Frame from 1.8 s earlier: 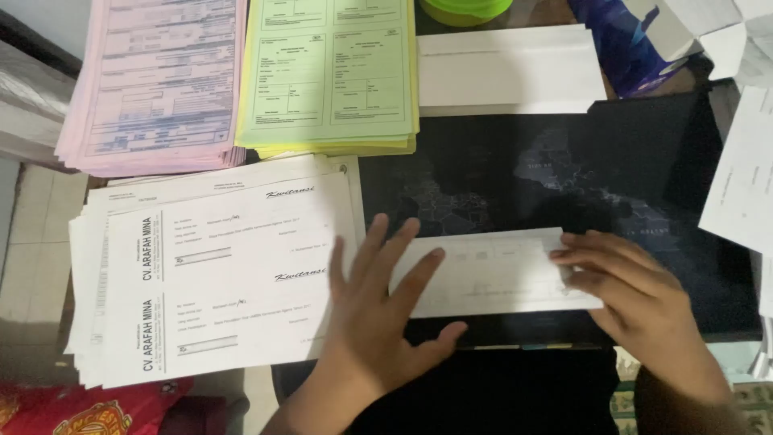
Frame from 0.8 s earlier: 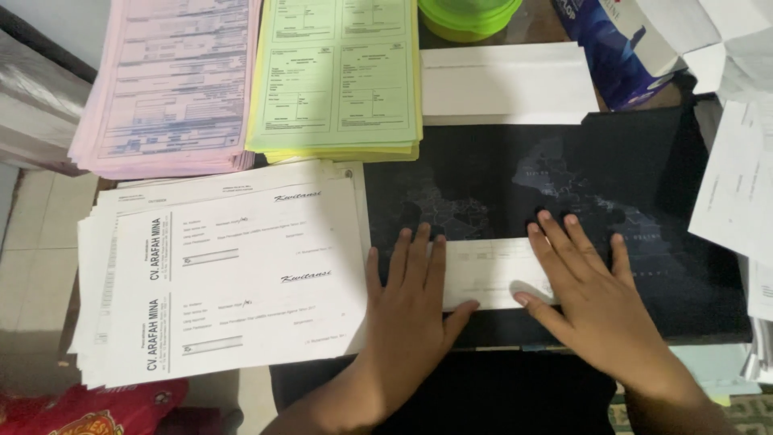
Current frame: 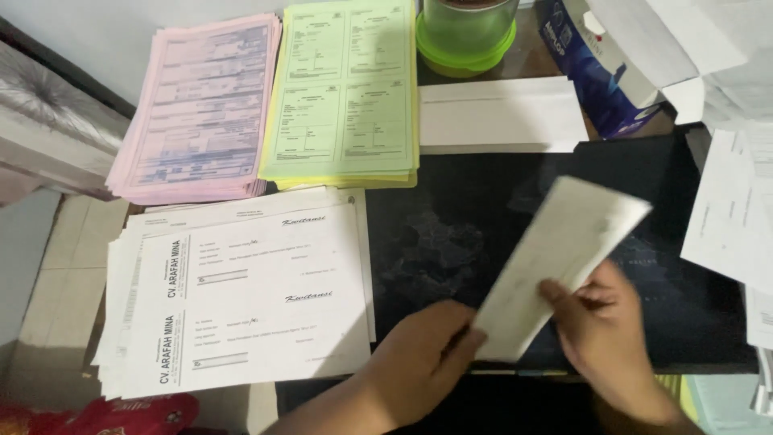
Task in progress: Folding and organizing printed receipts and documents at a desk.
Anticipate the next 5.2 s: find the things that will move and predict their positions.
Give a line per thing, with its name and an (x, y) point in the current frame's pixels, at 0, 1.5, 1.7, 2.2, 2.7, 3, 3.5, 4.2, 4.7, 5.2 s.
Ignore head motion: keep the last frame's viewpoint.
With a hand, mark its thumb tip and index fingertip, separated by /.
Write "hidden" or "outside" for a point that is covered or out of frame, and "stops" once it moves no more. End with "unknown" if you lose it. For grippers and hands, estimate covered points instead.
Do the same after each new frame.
folded white printed document: (559, 266) (604, 252) (621, 255) (573, 293) (511, 322) (507, 350) (505, 329) (495, 395) (483, 393) (521, 304)
white envelope: (499, 116) (505, 124) (514, 146) (445, 253) (430, 264) (430, 264) (417, 266) (404, 270) (417, 279) (381, 300)
left hand: (484, 334)/(483, 335) (473, 148)/(485, 145) (475, 150)/(477, 166) (439, 302)/(445, 248) (377, 299)/(392, 292) (415, 307)/(385, 280) (438, 324)/(369, 282) (451, 311)/(316, 226) (421, 314)/(350, 211) (398, 275)/(385, 208)
right hand: (546, 286)/(549, 261) (602, 257)/(609, 216) (623, 260)/(624, 229) (576, 291)/(549, 277) (505, 319)/(482, 290) (508, 338)/(499, 353) (510, 319)/(515, 335) outside/(498, 417) outside/(475, 403) (516, 302)/(481, 296)

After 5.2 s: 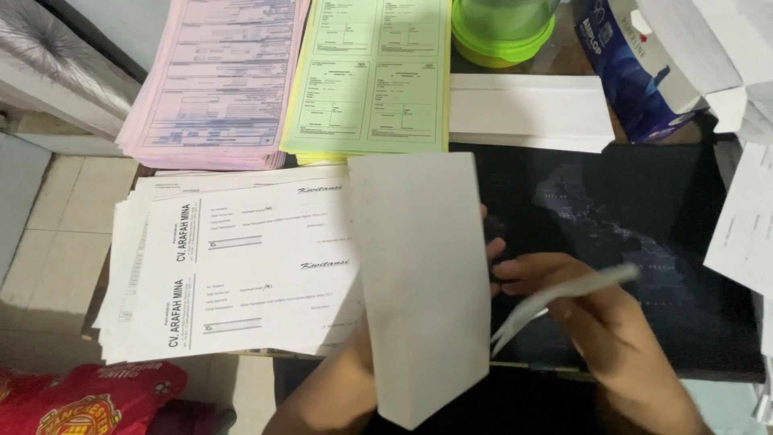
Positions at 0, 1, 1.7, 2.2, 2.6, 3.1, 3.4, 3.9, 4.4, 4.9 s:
folded white printed document: (558, 300) (628, 266) (670, 306) (628, 382) (643, 277) (617, 226) (582, 236) (575, 235) (577, 235) (571, 235)
white envelope: (423, 284) (443, 308) (431, 278) (452, 245) (449, 235) (480, 220) (474, 223) stops
left hand: (441, 260)/(425, 190) (438, 218)/(435, 180) (439, 252)/(436, 205) (477, 250)/(407, 187) (480, 256)/(386, 187) (489, 262)/(414, 182) (490, 259)/(412, 184) (497, 263)/(403, 187) (498, 266)/(402, 186) (506, 275)/(407, 186)
right hand: (553, 297)/(515, 288) (638, 265)/(622, 251) (664, 324)/(653, 291) (625, 353)/(681, 359) (559, 295)/(615, 304) (543, 287)/(602, 243) (544, 317)/(586, 236) (539, 297)/(595, 217) (556, 303)/(600, 214) (553, 302)/(592, 216)

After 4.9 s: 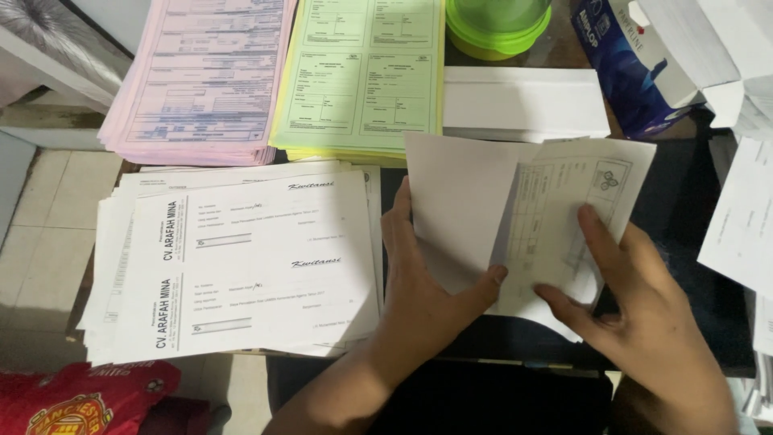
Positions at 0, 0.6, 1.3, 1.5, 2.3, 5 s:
white envelope: (467, 224) (491, 223) (501, 229) (493, 224) (492, 224) outside
left hand: (502, 274)/(401, 182) (471, 243)/(440, 192) (472, 248)/(465, 215) (458, 245)/(448, 208) (456, 244)/(443, 205) (657, 63)/(704, 36)
right hand: (550, 300)/(589, 213) (551, 268)/(563, 213) (546, 256)/(538, 222) (535, 261)/(530, 230) (521, 274)/(520, 239) outside

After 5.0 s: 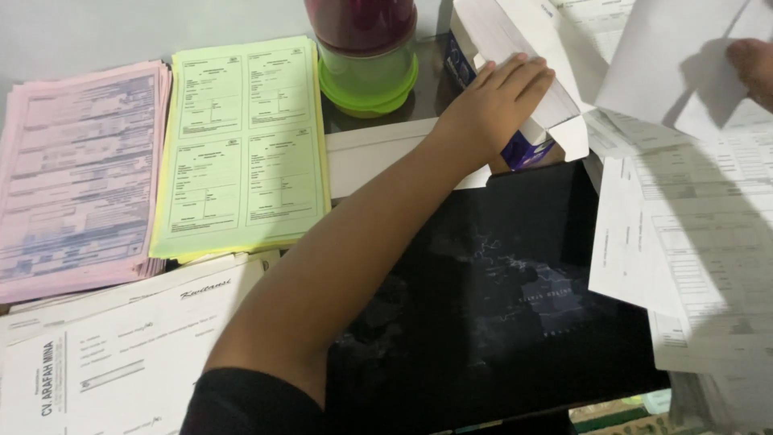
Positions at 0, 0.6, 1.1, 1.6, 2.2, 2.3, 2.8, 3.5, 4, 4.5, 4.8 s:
white envelope: (676, 60) (633, 52) (634, 56) (565, 61) (559, 69) (558, 73) (552, 75) (527, 51) hidden hidden hidden
left hand: (520, 105)/(550, 79) (507, 101)/(554, 70) (515, 88)/(534, 89) (522, 93)/(538, 88) (521, 93)/(541, 84) (520, 93)/(539, 85) (525, 88)/(538, 86) (518, 124)/(530, 94) (525, 112)/(541, 80) (520, 111)/(542, 66) (436, 231)/(461, 184)
right hand: (723, 31)/(708, 45) (677, 24)/(681, 23) (681, 29)/(690, 27) (597, 40)/(588, 22) (540, 51)/(512, 11) (542, 41)/(537, 30) (524, 50)/(495, 39) (528, 59)/(519, 37) (520, 88)/(518, 33) (520, 111)/(534, 39) (514, 144)/(523, 57)

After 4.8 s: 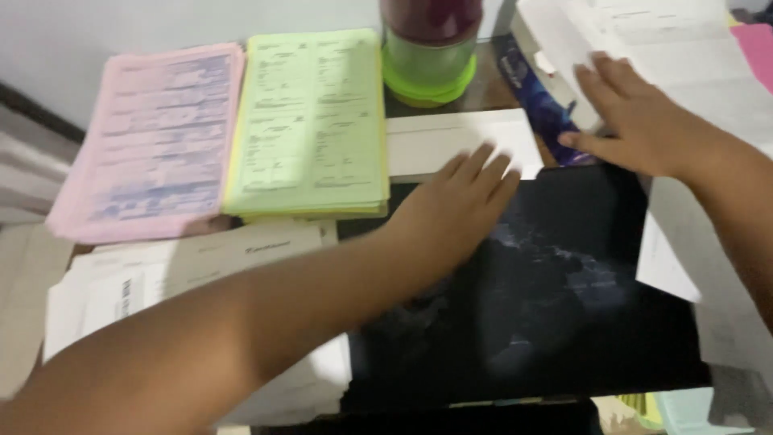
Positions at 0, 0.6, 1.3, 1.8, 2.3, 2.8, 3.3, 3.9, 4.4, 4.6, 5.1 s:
white Kwitansi receipt sheet: (211, 320) (211, 320) (212, 341) (330, 381) (486, 338) (520, 301) (510, 309) (503, 323) (451, 318) (448, 319) (451, 313)
left hand: (487, 210)/(517, 167) outside/(305, 380) (241, 433)/(253, 411) outside (335, 414)/(335, 404) (375, 384)/(276, 303) (369, 362)/(327, 297) (419, 382)/(389, 309) (393, 366)/(392, 328) (407, 374)/(406, 323) (421, 381)/(422, 339)

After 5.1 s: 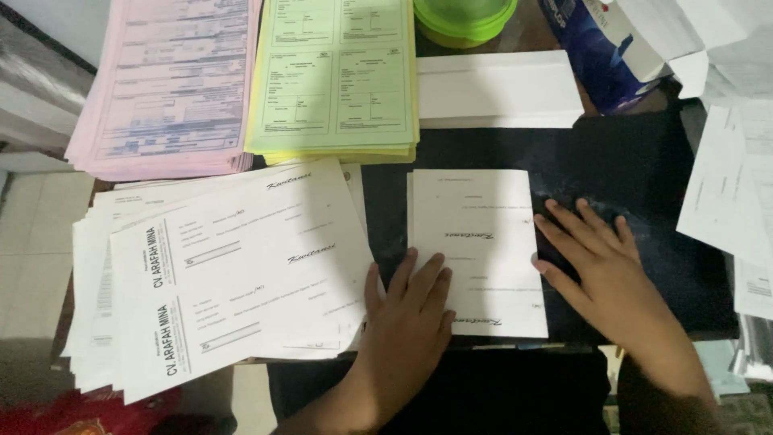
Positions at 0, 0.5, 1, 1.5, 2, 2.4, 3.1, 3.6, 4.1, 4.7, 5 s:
white Kwitansi receipt sheet: (475, 254) (467, 235) (479, 243) (489, 244) (484, 252) (490, 261) (480, 257) (476, 261) (472, 257) (465, 279) (559, 223)
left hand: (447, 314)/(448, 274) (501, 360)/(513, 320) (503, 378)/(489, 353) (473, 356)/(474, 347) (439, 354)/(453, 341) (446, 364)/(445, 347) (432, 293)/(437, 252) (465, 332)/(450, 290) (481, 343)/(461, 264) (455, 324)/(456, 303) (446, 324)/(378, 254)
right hand: (542, 271)/(537, 221) (524, 292)/(515, 261) (539, 266)/(555, 240) (564, 269)/(573, 219) (560, 274)/(558, 253) (555, 263)/(548, 242) (556, 283)/(546, 274) (547, 329)/(528, 301) (499, 337)/(501, 260) (524, 345)/(494, 299) (594, 286)/(591, 249)

